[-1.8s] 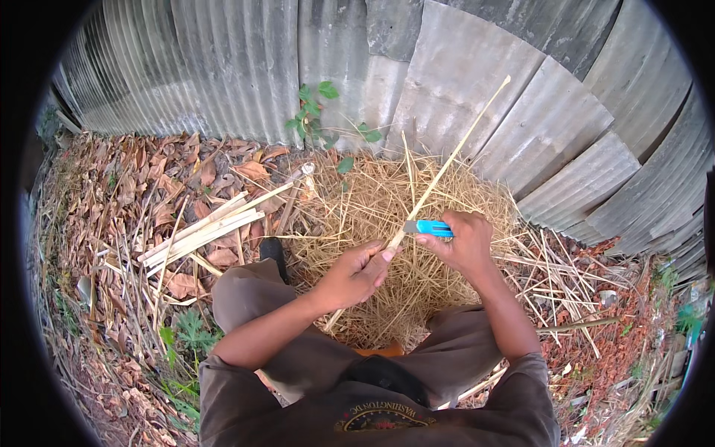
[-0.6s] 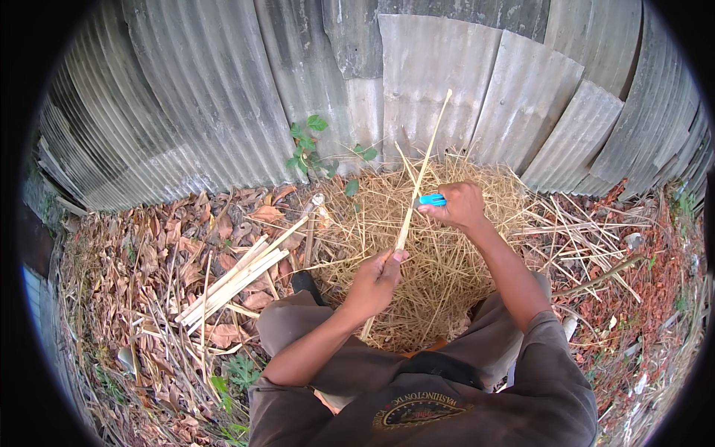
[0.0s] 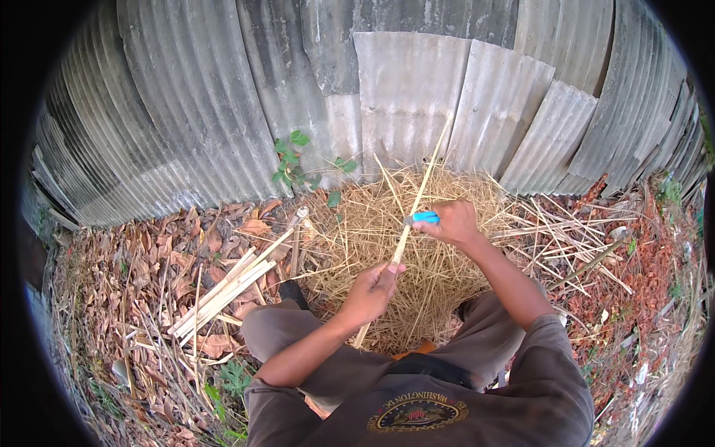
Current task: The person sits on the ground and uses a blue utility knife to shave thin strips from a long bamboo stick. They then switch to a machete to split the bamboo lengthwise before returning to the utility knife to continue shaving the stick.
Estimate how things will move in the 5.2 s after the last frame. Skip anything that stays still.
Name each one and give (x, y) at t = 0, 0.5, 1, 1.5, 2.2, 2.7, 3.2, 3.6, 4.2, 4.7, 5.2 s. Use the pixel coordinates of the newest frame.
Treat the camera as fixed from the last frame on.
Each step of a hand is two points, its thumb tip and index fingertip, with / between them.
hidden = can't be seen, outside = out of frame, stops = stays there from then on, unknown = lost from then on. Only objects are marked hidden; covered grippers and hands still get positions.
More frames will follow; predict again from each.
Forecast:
long bamboo stick: (408, 225) (402, 222) (397, 220) (403, 220) (416, 232) (431, 241) (412, 239) (405, 238) (411, 239) (412, 228) (402, 203)
blue utility knife: (427, 218) (416, 241) (416, 245) (419, 243) (432, 233) (469, 190) (435, 216) (418, 246) (431, 219) (436, 225) (420, 236)
left hand: (393, 270)/(404, 274) (383, 261)/(399, 272) (379, 268)/(394, 281) (386, 264)/(400, 276) (388, 277)/(397, 293) (397, 290)/(403, 308) (398, 284)/(407, 298) (392, 285)/(399, 298) (399, 285)/(404, 299) (395, 296)/(402, 305) (392, 271)/(397, 284)
right hand: (412, 228)/(442, 223) (404, 251)/(433, 246) (403, 255)/(429, 248) (408, 250)/(434, 245) (418, 241)/(445, 242) (453, 192)/(471, 208) (425, 216)/(449, 225) (407, 258)/(432, 250) (419, 225)/(444, 227) (424, 230)/(445, 233) (413, 245)/(428, 233)

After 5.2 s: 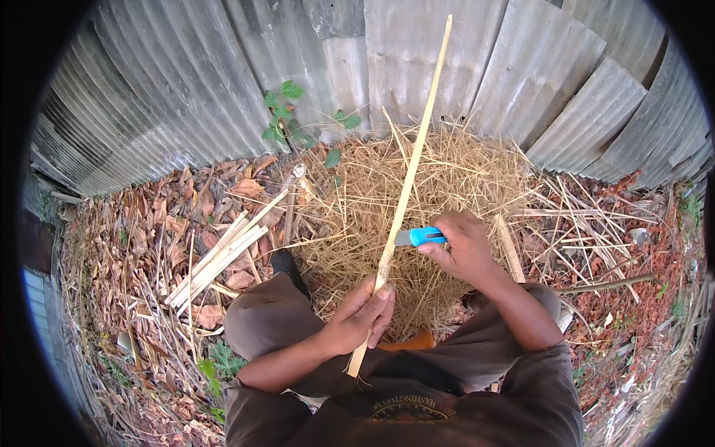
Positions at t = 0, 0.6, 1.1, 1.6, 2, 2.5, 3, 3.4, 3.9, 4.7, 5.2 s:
long bamboo stick: (407, 192) (405, 211) (411, 232) (396, 218) (395, 219) (393, 217) (401, 234) (397, 234) (405, 249) (409, 236) (394, 221)
blue utility knife: (427, 236) (423, 219) (445, 184) (415, 230) (400, 256) (414, 216) (416, 237) (425, 208) (447, 197) (447, 186) (417, 204)
left hand: (384, 288)/(391, 302) (391, 288)/(388, 296) (396, 310)/(392, 316) (380, 300)/(371, 295) (372, 298)/(365, 292) (372, 286)/(364, 280) (368, 302)/(364, 293) (365, 301)/(363, 293) (373, 313)/(369, 306) (385, 307)/(388, 307) (383, 298)/(383, 300)
right hand: (417, 249)/(438, 230) (405, 235)/(444, 224) (428, 191)/(458, 201) (397, 245)/(436, 236) (383, 273)/(423, 257) (396, 235)/(433, 219) (400, 253)/(438, 243) (408, 218)/(443, 222) (431, 204)/(461, 219) (423, 200)/(453, 210) (408, 211)/(443, 210)

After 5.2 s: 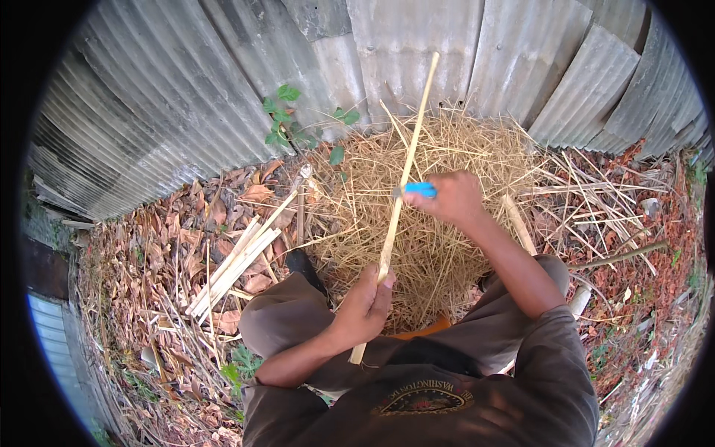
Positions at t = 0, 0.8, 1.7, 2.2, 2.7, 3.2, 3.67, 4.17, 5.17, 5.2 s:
long bamboo stick: (398, 207) (401, 207) (398, 211) (401, 216) (411, 216) (399, 212) (402, 220) (408, 221) (433, 209) (435, 209)
blue utility knife: (420, 189) (427, 181) (424, 194) (425, 196) (442, 187) (429, 184) (422, 223) (448, 165) (474, 158) (454, 181)
left hand: (393, 283)/(394, 285) (386, 279)/(381, 270) (379, 271)/(389, 284) (381, 274)/(389, 288) (389, 293)/(393, 307) (392, 285)/(389, 295) (374, 287)/(383, 305) (378, 288)/(384, 308) (392, 315)/(389, 323) (393, 313)/(389, 321)
right hand: (411, 196)/(446, 192) (411, 190)/(446, 184) (407, 207)/(446, 200) (408, 211)/(444, 205) (427, 197)/(456, 202) (414, 193)/(448, 189) (406, 232)/(437, 224) (430, 174)/(461, 181) (454, 162)/(479, 176) (434, 184)/(463, 190)

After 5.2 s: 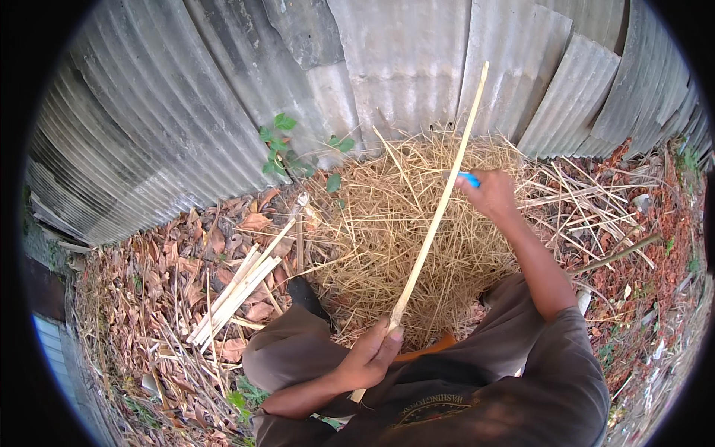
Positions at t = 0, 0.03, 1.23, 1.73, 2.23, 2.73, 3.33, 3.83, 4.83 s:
long bamboo stick: (433, 230) (436, 230) (405, 231) (432, 243) (420, 211) (420, 181) (425, 206) (404, 215) (435, 252)
blue utility knife: (469, 179) (451, 202) (435, 199) (473, 152) (439, 221) (450, 211) (460, 205) (426, 233) (492, 142)
left hand: (400, 334)/(397, 341) (401, 332)/(398, 340) (393, 316)/(392, 324) (407, 336)/(404, 340) (402, 317)/(399, 322) (420, 298)/(405, 282) (348, 246)/(340, 236) (394, 252)/(407, 269) (403, 298)/(410, 322)
right hand: (451, 184)/(474, 195) (433, 206)/(460, 210) (421, 215)/(455, 210) (459, 156)/(480, 172) (419, 241)/(451, 221) (420, 219)/(420, 224) (473, 196)/(464, 190) (417, 251)/(441, 228) (476, 140)/(493, 161)

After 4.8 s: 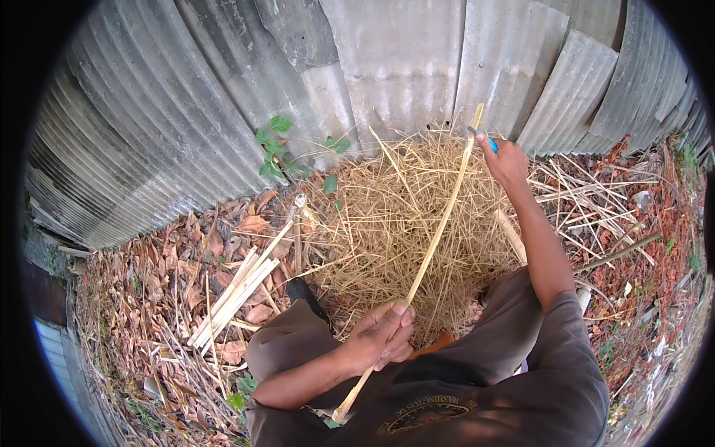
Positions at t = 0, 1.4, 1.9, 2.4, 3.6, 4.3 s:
long bamboo stick: (430, 255) (402, 239) (418, 253) (386, 243) (399, 253) (419, 263)
blue utility knife: (489, 142) (430, 204) (468, 156) (446, 212) (422, 235) (456, 162)
left hand: (398, 301)/(405, 325) (382, 279)/(390, 298) (389, 298)/(396, 322) (375, 295)/(385, 310) (392, 304)/(398, 318) (403, 303)/(411, 322)
right hand: (473, 140)/(490, 161) (415, 214)/(448, 214) (453, 157)/(476, 166) (428, 223)/(455, 222) (408, 249)/(443, 239) (439, 161)/(466, 179)

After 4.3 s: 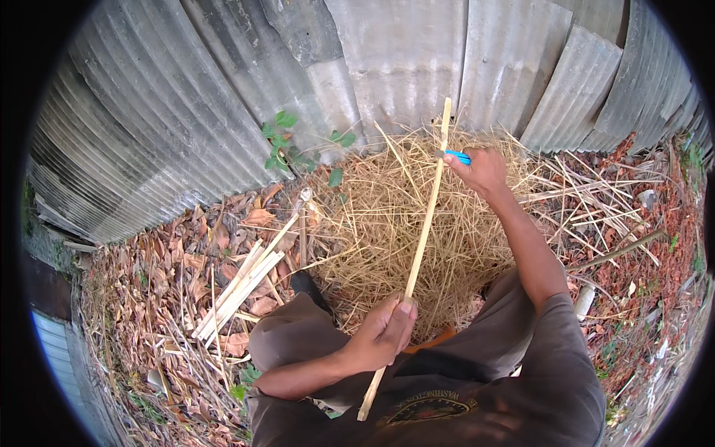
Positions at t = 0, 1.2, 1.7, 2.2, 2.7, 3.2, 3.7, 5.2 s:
long bamboo stick: (419, 255) (415, 248) (385, 226) (398, 228) (407, 234) (403, 231) stops
blue utility knife: (458, 156) (447, 164) (418, 235) (421, 218) (435, 199) (426, 198) (418, 241) (421, 230)
left hand: (403, 295)/(410, 314) (407, 299)/(409, 308) (386, 280)/(395, 268) (393, 284)/(405, 271) (395, 300)/(407, 283) (400, 296)/(409, 277) (389, 295)/(395, 273) (388, 294)/(397, 275)
right hand: (440, 156)/(468, 174) (430, 177)/(459, 183) (402, 251)/(437, 235) (405, 237)/(440, 221) (417, 210)/(448, 212) (413, 203)/(446, 201) (403, 265)/(440, 241) (406, 246)/(446, 234)

